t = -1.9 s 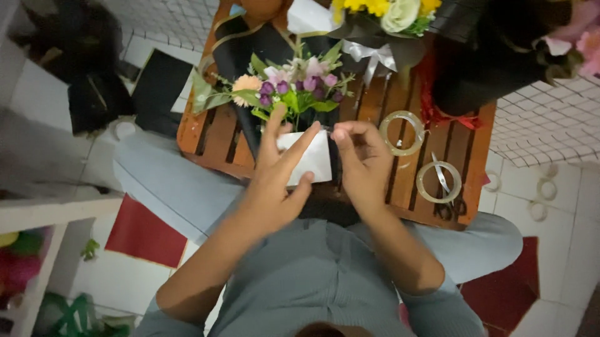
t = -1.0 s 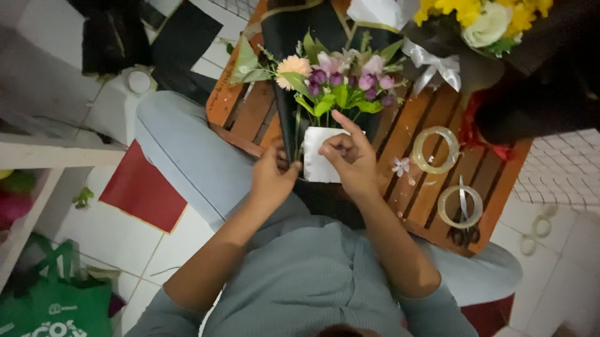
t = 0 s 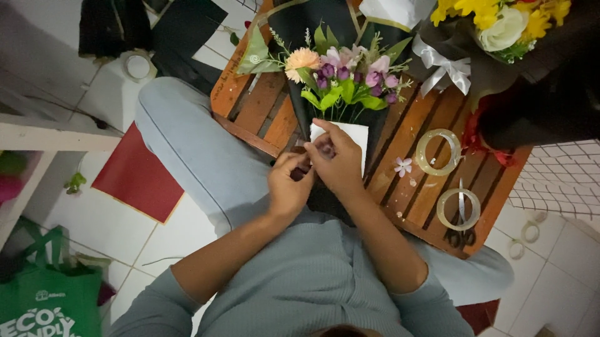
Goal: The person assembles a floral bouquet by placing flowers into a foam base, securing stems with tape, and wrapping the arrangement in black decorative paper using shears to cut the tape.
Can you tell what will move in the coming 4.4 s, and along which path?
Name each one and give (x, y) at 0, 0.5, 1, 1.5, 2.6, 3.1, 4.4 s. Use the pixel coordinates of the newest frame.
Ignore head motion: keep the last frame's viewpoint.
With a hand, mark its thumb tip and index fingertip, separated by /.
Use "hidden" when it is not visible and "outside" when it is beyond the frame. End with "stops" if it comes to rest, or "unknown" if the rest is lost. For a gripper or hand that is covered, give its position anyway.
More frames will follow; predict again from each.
left hand: (314, 164)/(314, 159) (311, 164)/(313, 163) (311, 162)/(310, 166) (315, 160)/(313, 163) (316, 159)/(308, 140) (318, 159)/(309, 140) (337, 174)/(309, 146)
right hand: (307, 145)/(313, 121) (302, 146)/(306, 118) (304, 146)/(307, 123) (310, 138)/(313, 115) (324, 145)/(337, 103) (336, 136)/(354, 139) (359, 166)/(392, 151)

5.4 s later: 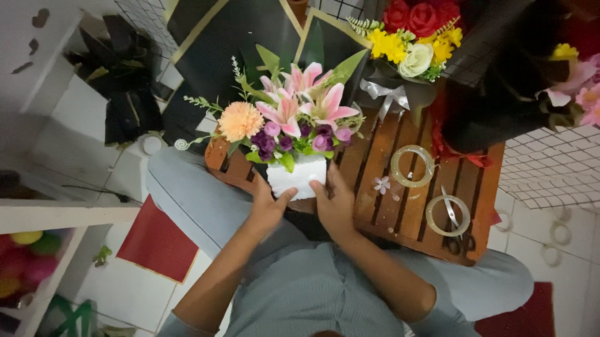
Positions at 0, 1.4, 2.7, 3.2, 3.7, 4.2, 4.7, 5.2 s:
flower bouquet with foam base and black wrap: (292, 117) (300, 126) (334, 129) stops
clear tape roll: (447, 215) (447, 215) (440, 210) (397, 196) (380, 203) (378, 206) (381, 200) (381, 192)
left hand: (296, 188)/(271, 155) (302, 184)/(268, 161) (401, 202)/(414, 195) (413, 205)/(419, 196) (379, 196)/(376, 202) (369, 190)/(369, 199) (406, 206)/(396, 208) (381, 185)/(382, 195)
right hand: (310, 179)/(329, 155) (337, 188)/(347, 159) (425, 215)/(435, 216) (409, 209)/(410, 204) (413, 218)/(404, 215) (425, 222)/(407, 220) (400, 206)/(402, 206) (412, 196)/(402, 195)

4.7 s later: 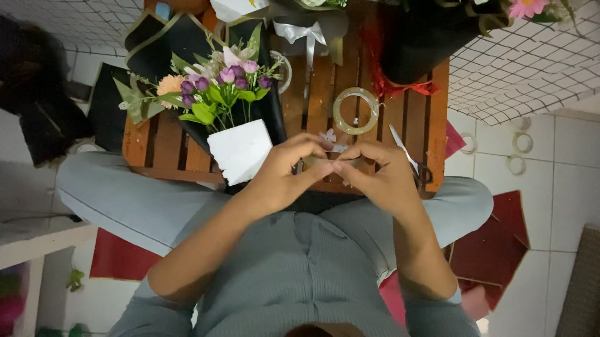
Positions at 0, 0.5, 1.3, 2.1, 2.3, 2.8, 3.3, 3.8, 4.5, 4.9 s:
clear tape roll: (328, 159) (328, 152) (331, 145) (315, 137) (312, 140) (312, 136) (316, 138) stops
left hand: (335, 165)/(329, 168) (306, 148)/(314, 158) (315, 154)/(326, 157) (313, 143)/(302, 146) (304, 142)/(294, 148) (281, 133)/(295, 137) (323, 148)/(316, 149) (315, 151)/(317, 156) (314, 155)/(319, 166) (307, 160)/(315, 143)
right hand: (334, 165)/(336, 165) (347, 151)/(339, 152) (357, 136)/(347, 142) (324, 150)/(323, 148) (334, 150)/(329, 156) (344, 146)/(330, 149) (339, 148)/(323, 137) (335, 160)/(334, 142) (329, 162)/(329, 149) (329, 158)/(326, 149)

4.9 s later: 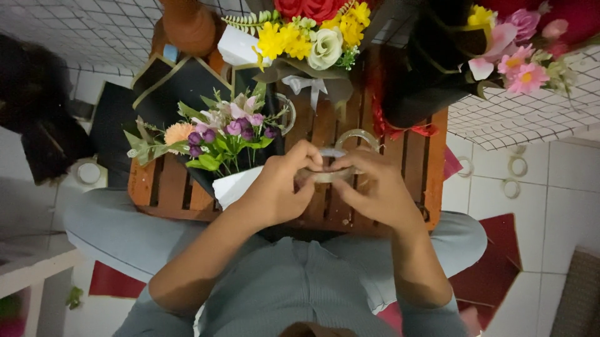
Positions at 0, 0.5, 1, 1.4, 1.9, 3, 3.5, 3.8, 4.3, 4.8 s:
clear tape roll: (326, 165) (323, 159) (319, 158) (319, 155) (316, 150) (314, 159) stops
left hand: (311, 179)/(320, 162) (315, 176)/(319, 167) (309, 177)/(314, 167) (312, 179)/(316, 171) (308, 172)/(313, 166) (314, 179)/(319, 175) stops
right hand: (333, 178)/(330, 168) (334, 179)/(331, 174) (342, 174)/(329, 174) (334, 179)/(327, 173) (341, 168)/(332, 154) (333, 176)/(325, 172) (333, 178)/(323, 174) (329, 184)/(326, 175) stops

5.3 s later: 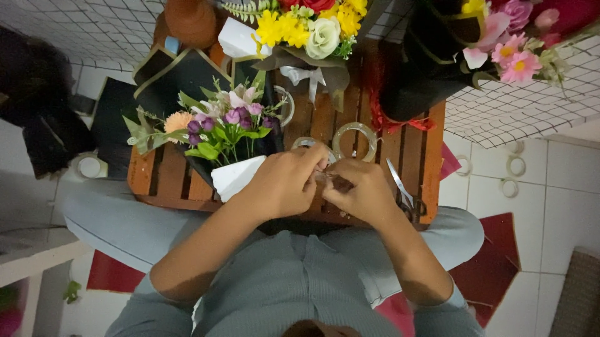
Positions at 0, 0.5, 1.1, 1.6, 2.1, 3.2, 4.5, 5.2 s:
clear tape roll: (313, 159) (312, 164) (312, 163) (315, 177) (320, 184) (319, 189) (320, 181) (319, 176)
left hand: (311, 179)/(319, 168) (310, 181)/(317, 170) (312, 179)/(317, 170) (312, 167)/(320, 160) (316, 169)/(327, 161) (320, 167)/(332, 156) (317, 161)/(327, 150) (313, 161)/(320, 150)
right hand: (326, 177)/(324, 175) (328, 177)/(323, 179) (332, 173)/(325, 173) (328, 187)/(321, 181) (327, 182)/(332, 187) (324, 182)/(329, 187) (320, 183)/(320, 181) (319, 180)/(318, 178)

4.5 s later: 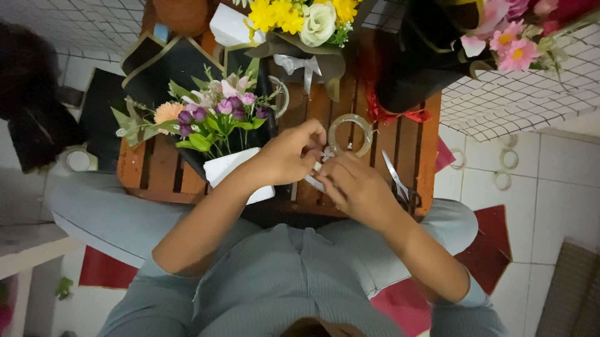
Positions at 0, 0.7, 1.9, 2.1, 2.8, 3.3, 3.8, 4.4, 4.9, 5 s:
clear tape roll: (319, 175) (318, 169) (314, 150) (316, 150) (319, 155) (326, 171) (326, 176) (326, 181) (332, 185) (336, 182)
left hand: (316, 154)/(325, 144) (312, 154)/(319, 143) (326, 162)/(328, 153) (328, 165)/(331, 158) (328, 167)/(333, 167) (322, 165)/(329, 174) (322, 160)/(314, 172) (323, 161)/(327, 169) (329, 151)/(336, 157) (331, 150)/(337, 155)
right hand: (319, 177)/(319, 175) (318, 174)/(317, 171) (333, 156)/(331, 136) (334, 166)/(327, 152) (342, 165)/(333, 159) (339, 175)/(322, 169) (338, 172)/(338, 178) (328, 181)/(323, 180) (337, 163)/(333, 165) (344, 156)/(341, 160)

